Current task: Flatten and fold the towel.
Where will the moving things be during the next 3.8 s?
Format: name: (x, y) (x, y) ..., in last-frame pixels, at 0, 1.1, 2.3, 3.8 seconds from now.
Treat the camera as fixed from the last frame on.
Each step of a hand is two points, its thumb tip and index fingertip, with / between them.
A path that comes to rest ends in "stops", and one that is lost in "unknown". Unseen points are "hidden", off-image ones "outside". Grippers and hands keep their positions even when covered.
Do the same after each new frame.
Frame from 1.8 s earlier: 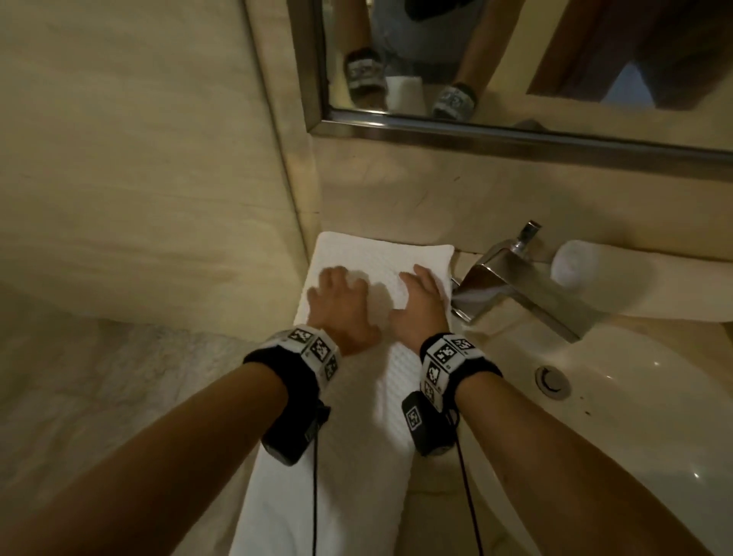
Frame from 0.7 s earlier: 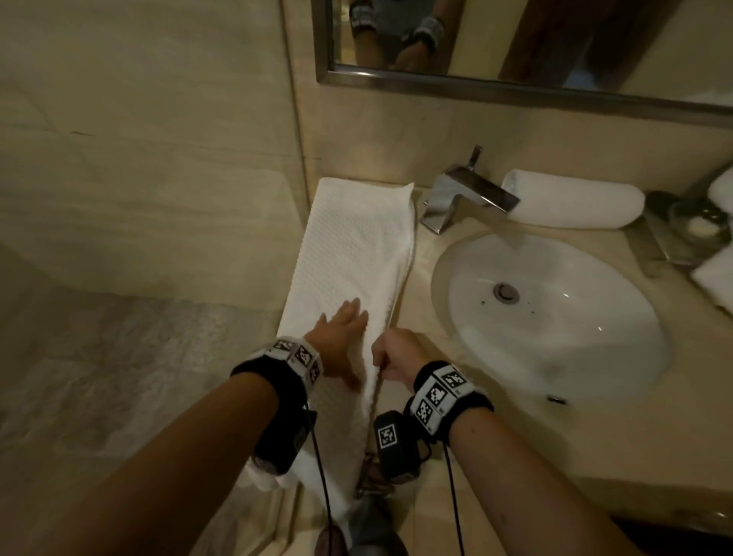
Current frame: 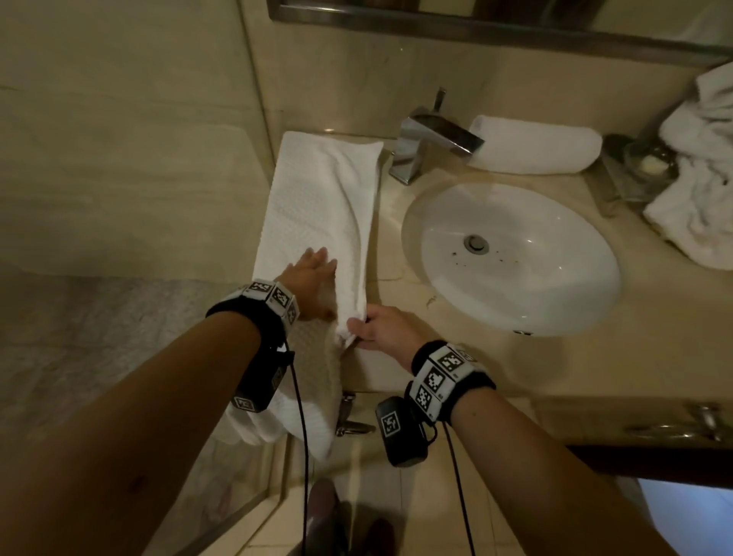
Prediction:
white textured towel: (312, 281) (324, 321) (342, 283) (331, 234)
left hand: (336, 316)/(334, 256) (311, 336)/(315, 287) (358, 288)/(359, 253) (301, 124)/(311, 122)
right hand: (349, 322)/(345, 322) (378, 407)/(382, 410) (396, 283)/(415, 289) (367, 149)/(379, 122)

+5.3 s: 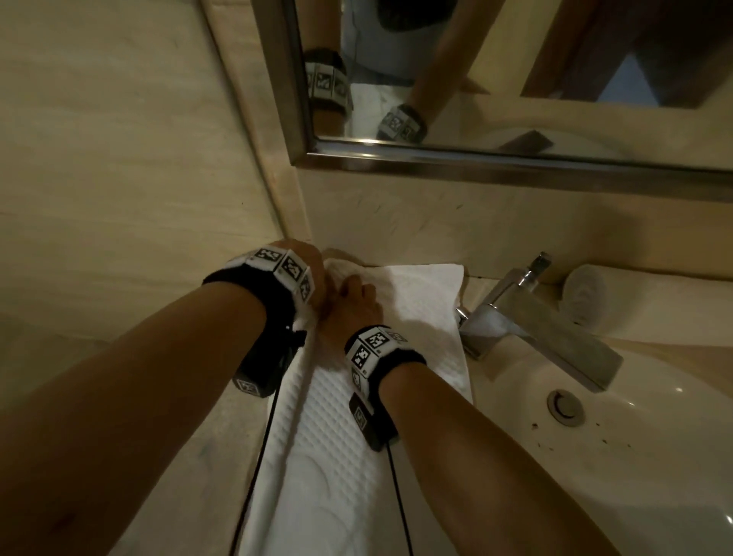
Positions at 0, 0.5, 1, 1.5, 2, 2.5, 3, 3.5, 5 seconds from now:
white textured towel: (355, 430) (344, 435) (341, 449) (373, 469) (381, 481) (373, 444) (376, 451) (376, 422) (373, 416)
left hand: (320, 298)/(306, 287) (314, 292)/(305, 284) (355, 278)/(329, 286) (387, 256)/(389, 258) (372, 241)/(381, 247) (370, 384)/(345, 378) (393, 361)/(392, 379) (338, 276)/(360, 256) (315, 268)/(304, 270)

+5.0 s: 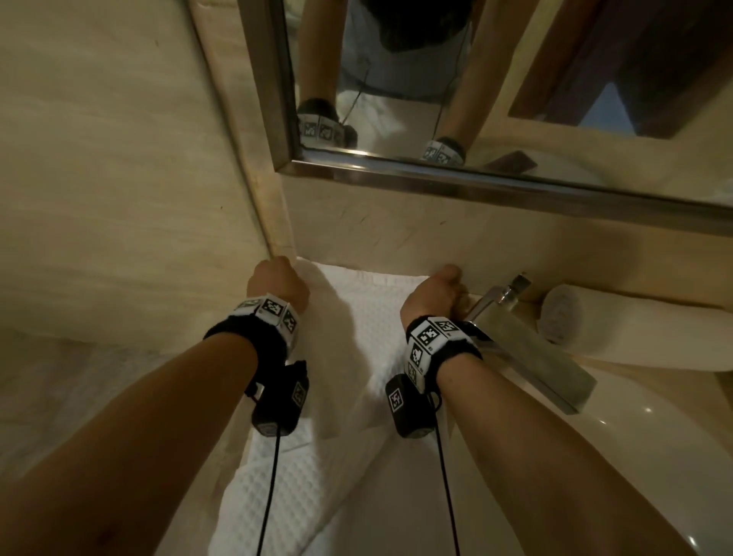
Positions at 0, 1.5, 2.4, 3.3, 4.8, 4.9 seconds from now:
white textured towel: (349, 430) outside outside outside outside outside
left hand: (296, 276)/(285, 277) outside/(234, 527) outside outside outside outside
right hand: (421, 286)/(441, 283) (295, 529)/(307, 472) outside outside outside outside

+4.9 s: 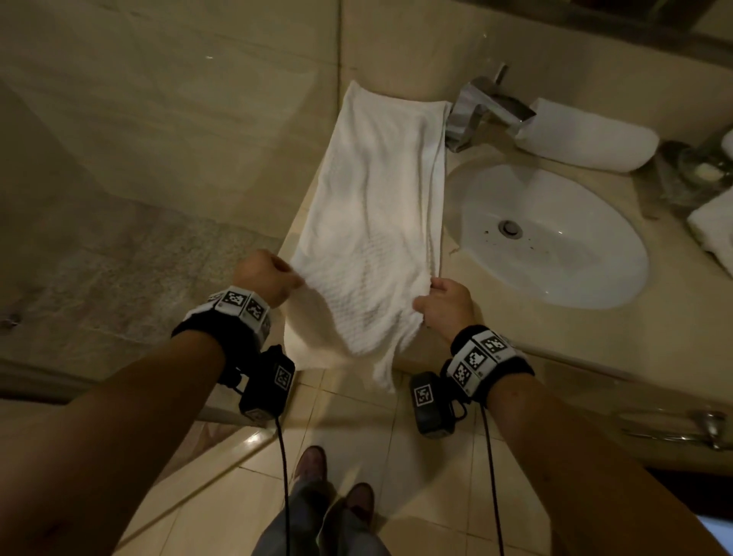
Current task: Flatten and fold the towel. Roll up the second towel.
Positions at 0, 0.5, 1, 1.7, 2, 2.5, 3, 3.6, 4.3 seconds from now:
white textured towel: (369, 235) (366, 239) (363, 228) (371, 222) (379, 217) (380, 196) (380, 184) (377, 192) (373, 218)
left hand: (302, 277)/(292, 278) (275, 276)/(262, 269) (286, 258)/(277, 257) (330, 178)/(316, 173) (353, 146)/(345, 136) (364, 120)/(362, 104) (351, 95)/(343, 92) (356, 91)/(345, 78) (326, 218)/(299, 200)
right hand: (410, 303)/(415, 287) (420, 299)/(419, 290) (412, 281)/(424, 278) (420, 219)/(421, 221) (432, 176)/(437, 173) (436, 142)/(439, 135) (427, 121)/(433, 119) (424, 116)/(439, 98) (411, 232)/(418, 230)

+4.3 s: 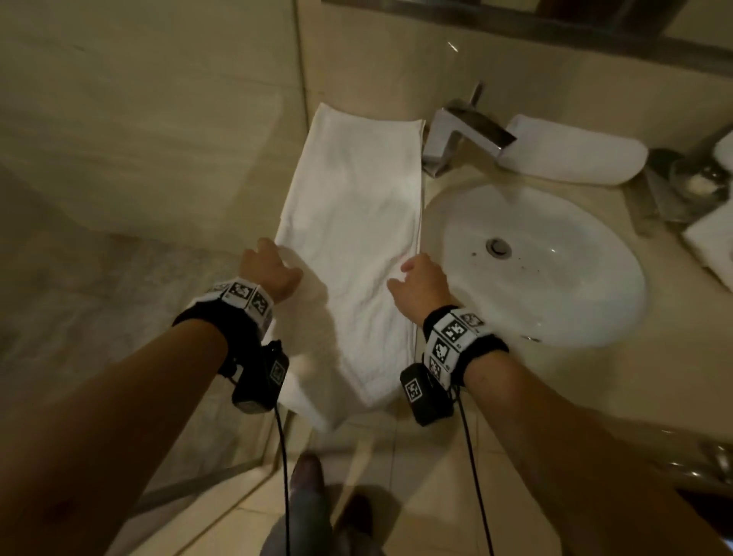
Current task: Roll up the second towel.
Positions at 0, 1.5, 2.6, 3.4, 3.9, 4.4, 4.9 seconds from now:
white textured towel: (349, 264) (337, 321) (324, 326) (324, 318) (323, 319) (326, 314) (329, 316)
left hand: (299, 268)/(269, 248) (260, 457)/(261, 446) (232, 457)/(225, 464) (234, 473)/(246, 453) (244, 421)/(228, 423) (225, 455)/(247, 420) (239, 394)/(230, 419)
right hand: (391, 279)/(399, 273) (374, 471)/(382, 456) (381, 478)/(388, 471) (372, 475)/(379, 459) (374, 441)/(402, 436) (385, 467)/(383, 436) (380, 412)/(386, 416)

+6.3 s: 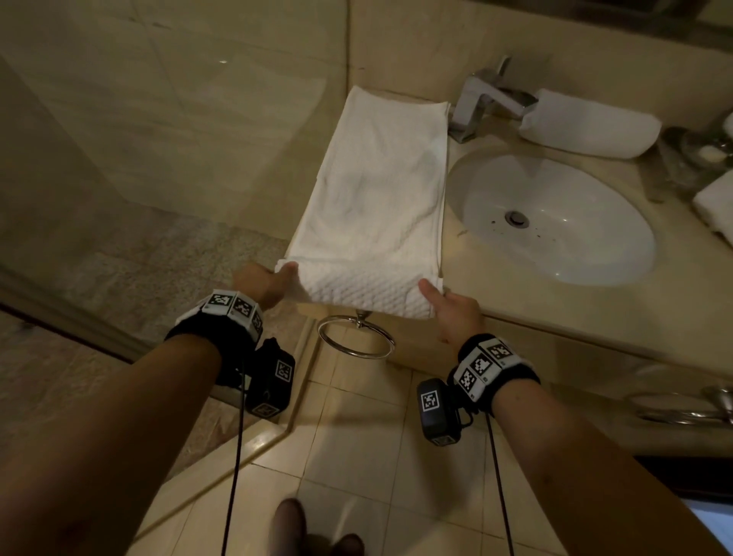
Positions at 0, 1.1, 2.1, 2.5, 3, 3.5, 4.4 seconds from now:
white textured towel: (376, 218) (372, 186) (377, 171) (377, 164) (384, 155) (384, 154) (385, 142)
left hand: (297, 258)/(280, 292) (334, 292)/(346, 244) (362, 238)/(361, 216) (364, 239)/(363, 211) (370, 211)/(367, 208) (374, 205)/(374, 183) (381, 210)/(378, 178)
right hand: (422, 277)/(422, 299) (368, 268)/(379, 244) (364, 244)/(382, 216) (360, 239)/(371, 209) (383, 237)/(374, 194) (374, 215)/(380, 187) (384, 209)/(385, 175)

